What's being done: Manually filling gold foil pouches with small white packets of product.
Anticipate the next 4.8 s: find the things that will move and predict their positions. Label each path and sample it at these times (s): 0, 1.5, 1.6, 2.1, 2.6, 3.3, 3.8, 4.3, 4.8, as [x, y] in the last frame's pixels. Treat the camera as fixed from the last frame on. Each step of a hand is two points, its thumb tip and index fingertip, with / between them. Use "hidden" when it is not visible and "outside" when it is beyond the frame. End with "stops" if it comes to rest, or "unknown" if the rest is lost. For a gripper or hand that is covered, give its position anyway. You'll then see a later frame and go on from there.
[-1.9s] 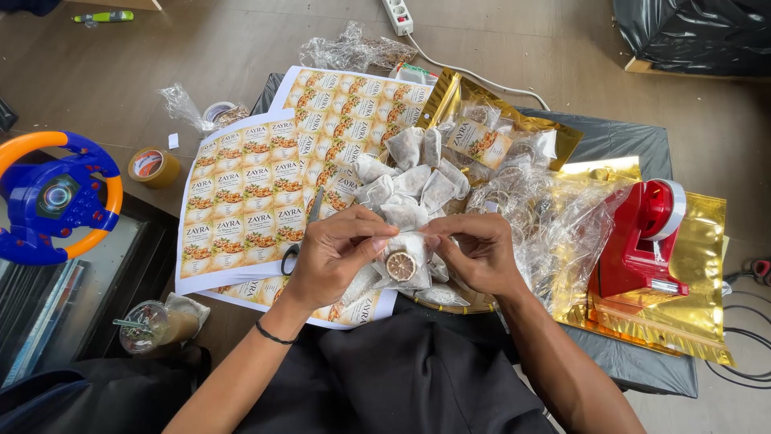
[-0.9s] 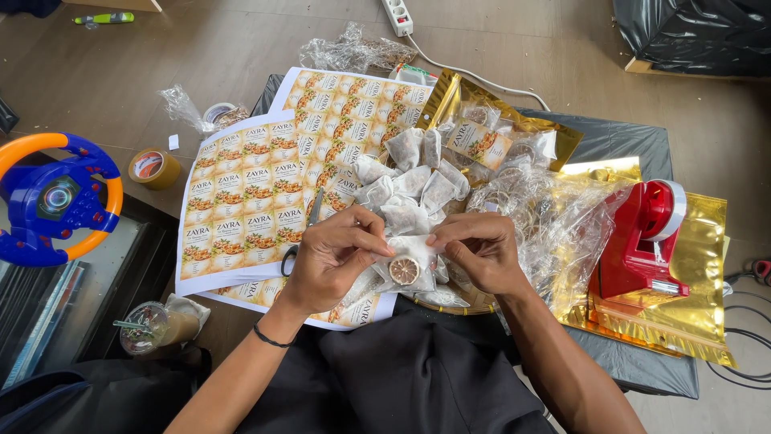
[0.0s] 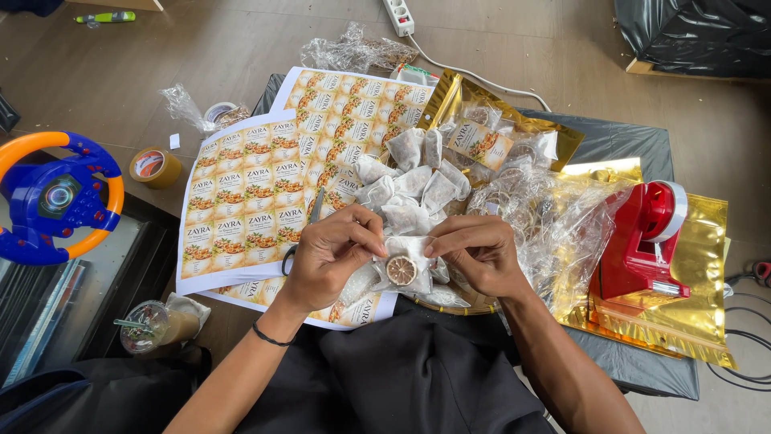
left hand: [377, 245]/[384, 257] [377, 247]/[389, 246] [380, 247]/[389, 245] [376, 244]/[386, 239] [376, 244]/[382, 225] [396, 257]/[403, 237] [401, 261]/[408, 244] [398, 260]/[406, 242] [389, 257]/[400, 237]
right hand: [435, 245]/[427, 256] [433, 255]/[425, 256] [431, 254]/[425, 256] [427, 252]/[423, 253] [430, 248]/[434, 238] [428, 251]/[431, 223] [412, 262]/[412, 242] [415, 257]/[414, 240] [424, 254]/[422, 234]

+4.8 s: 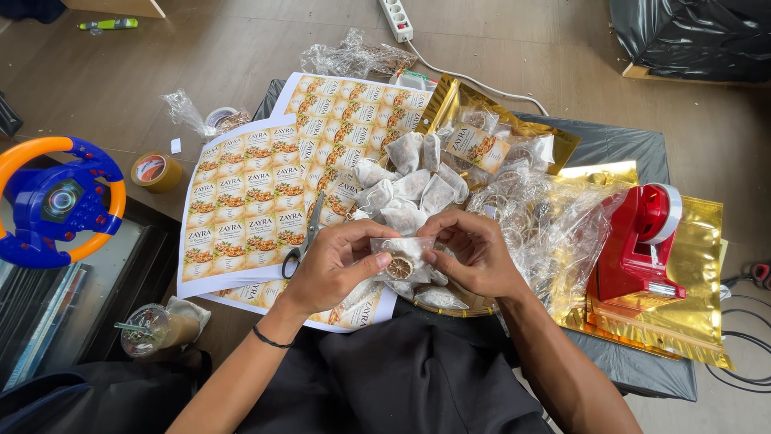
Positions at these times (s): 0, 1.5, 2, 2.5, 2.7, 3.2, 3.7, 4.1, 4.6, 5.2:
white packet with dried citrus slice: [401, 258] [404, 240] [407, 232] stops
gold foil pouch: [685, 275] [685, 275] [685, 275] [685, 275] [685, 275] [687, 272] [682, 267] [684, 262] [684, 255] [683, 256]
left hand: [387, 258]/[398, 239] [380, 243]/[378, 243] [363, 236]/[359, 221] [381, 245]/[382, 226] [384, 241]/[388, 226] [393, 246]/[398, 228] stops
right hand: [422, 256]/[419, 236] [415, 240]/[410, 218] [414, 250]/[415, 239] [553, 282]/[553, 256] [751, 260]/[757, 252] [688, 259]/[717, 257] [707, 259]/[725, 266] [697, 247]/[710, 255] [711, 242]/[708, 253] [726, 249]/[739, 241]

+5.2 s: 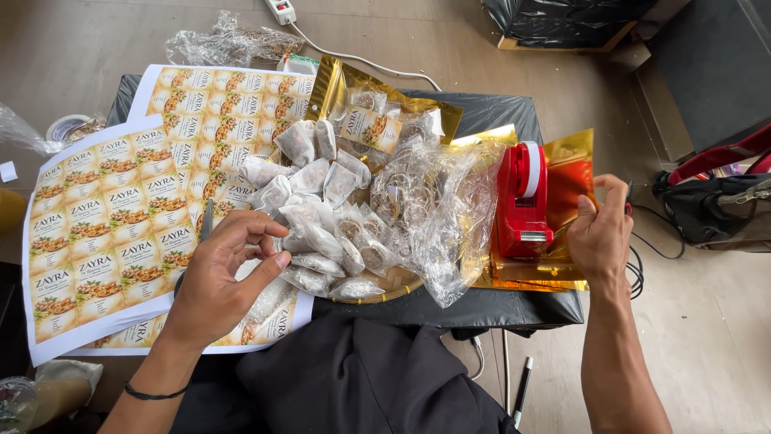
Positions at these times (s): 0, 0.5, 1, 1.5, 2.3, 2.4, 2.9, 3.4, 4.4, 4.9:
gold foil pouch: [558, 207] [565, 214] [561, 211] [561, 211] [567, 216] [566, 214] [572, 199] [691, 139] [285, 90] [241, 185]
red tape dispenser: [523, 203] [523, 203] [523, 203] [523, 203] [530, 198] [527, 197] [517, 201] [522, 203] [476, 247] [476, 247]
left hand: [285, 255]/[286, 238] [286, 257]/[287, 239] [287, 255]/[288, 237] [312, 258]/[315, 243] [519, 248]/[516, 230] [514, 244]/[512, 234] [499, 247]/[503, 246] [528, 271]/[520, 240] [238, 192]/[251, 208] [278, 217]/[272, 235]
right hand: [586, 196]/[594, 188] [558, 215]/[554, 211] [545, 200]/[567, 199] [548, 214]/[570, 197] [556, 208]/[560, 194] [558, 207]/[562, 191] [588, 192]/[594, 179] [731, 165]/[756, 157] [344, 115]/[385, 54] [264, 251]/[267, 216]

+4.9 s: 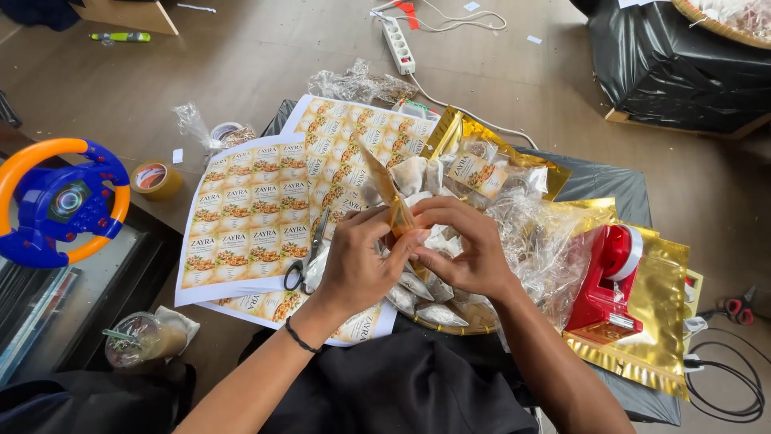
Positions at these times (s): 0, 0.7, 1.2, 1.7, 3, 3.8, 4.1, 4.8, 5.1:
gold foil pouch: [390, 199] [378, 195] [352, 200] [350, 207] [388, 211] [365, 208] [364, 207] [370, 198] [372, 202]
left hand: [424, 229]/[412, 242] [431, 253]/[427, 261] [401, 247]/[398, 244] [409, 263]/[407, 225] [366, 182]/[345, 172] [371, 228]/[348, 185] [372, 222]/[347, 188] [346, 192]/[377, 171] [350, 205]/[365, 171]
right hand: [403, 253]/[412, 226] [420, 250]/[425, 226] [443, 224]/[450, 219] [455, 229]/[439, 243] [435, 251]/[431, 257] [430, 227]/[431, 225] [431, 235]/[420, 233] [423, 253]/[481, 197] [430, 244]/[455, 263]

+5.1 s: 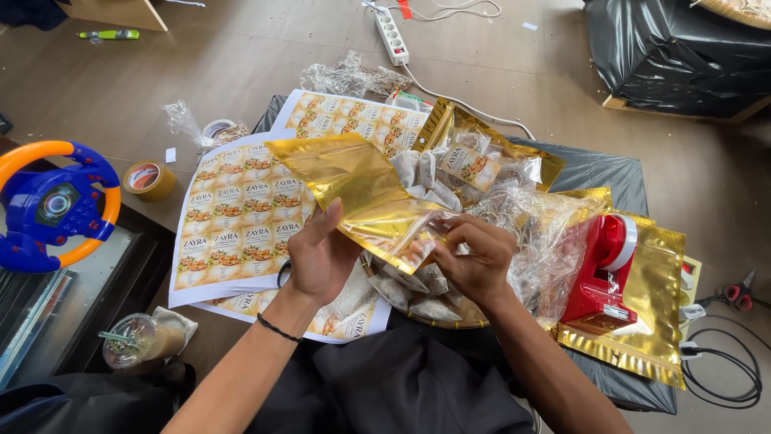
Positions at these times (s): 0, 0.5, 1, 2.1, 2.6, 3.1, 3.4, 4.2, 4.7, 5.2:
gold foil pouch: [359, 197] [373, 202] [355, 208] [370, 214] [382, 223] [388, 219] [396, 213] [397, 197] [366, 219] [382, 203]
left hand: [335, 200]/[352, 165] [375, 202]/[367, 180] [353, 222]/[338, 173] [380, 205]/[341, 167] [319, 180]/[299, 164] [336, 161]/[307, 141] [317, 145]/[325, 131] [339, 156]/[285, 126] [414, 300]/[469, 189] [423, 269]/[449, 191]
right hand: [419, 238]/[445, 256] [405, 237]/[404, 211] [404, 254]/[408, 229] [400, 248]/[396, 225] [416, 258]/[411, 218] [425, 255]/[417, 208] [432, 249]/[432, 206] [437, 230]/[417, 215] [424, 274]/[408, 257] [465, 230]/[445, 230]

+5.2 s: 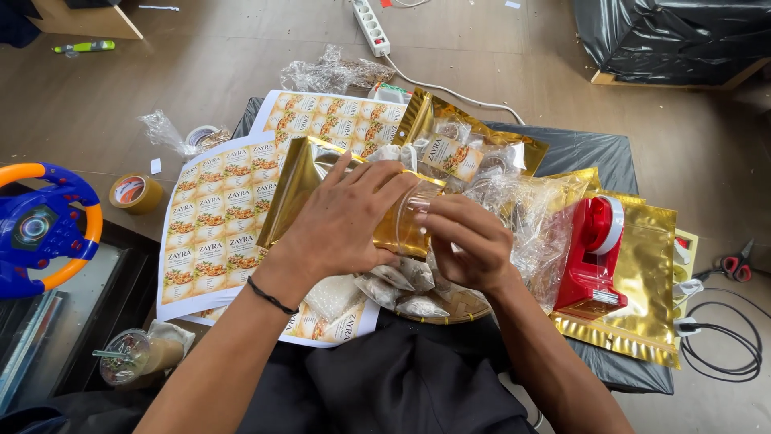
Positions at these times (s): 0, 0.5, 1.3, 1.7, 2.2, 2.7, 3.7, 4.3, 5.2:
white packet with dried citrus slice: hidden hidden [427, 220] [404, 207] [389, 222] hidden hidden hidden [319, 231]
gold foil pouch: [347, 203] [346, 203] [318, 202] [338, 212] [345, 219] [352, 224] [317, 213] [332, 220] [345, 228]
white packet with dried citrus slice: [392, 276] [392, 276] [392, 276] [392, 276] hidden hidden [408, 257] [419, 201] [408, 251]
left hand: [397, 266]/[416, 185] [396, 256]/[391, 183] [371, 239]/[351, 155] [395, 249]/[386, 172] [382, 269]/[392, 181] [400, 279]/[410, 191] [372, 245]/[355, 167] [387, 256]/[381, 177] [388, 269]/[415, 201]
right hand: [434, 224]/[412, 226] [408, 244]/[404, 222] [446, 222]/[436, 204] [414, 208]/[420, 205] [404, 247]/[407, 259] [400, 297]/[393, 275] [421, 258]/[406, 250] [435, 205]/[440, 196] [397, 257]/[412, 260]

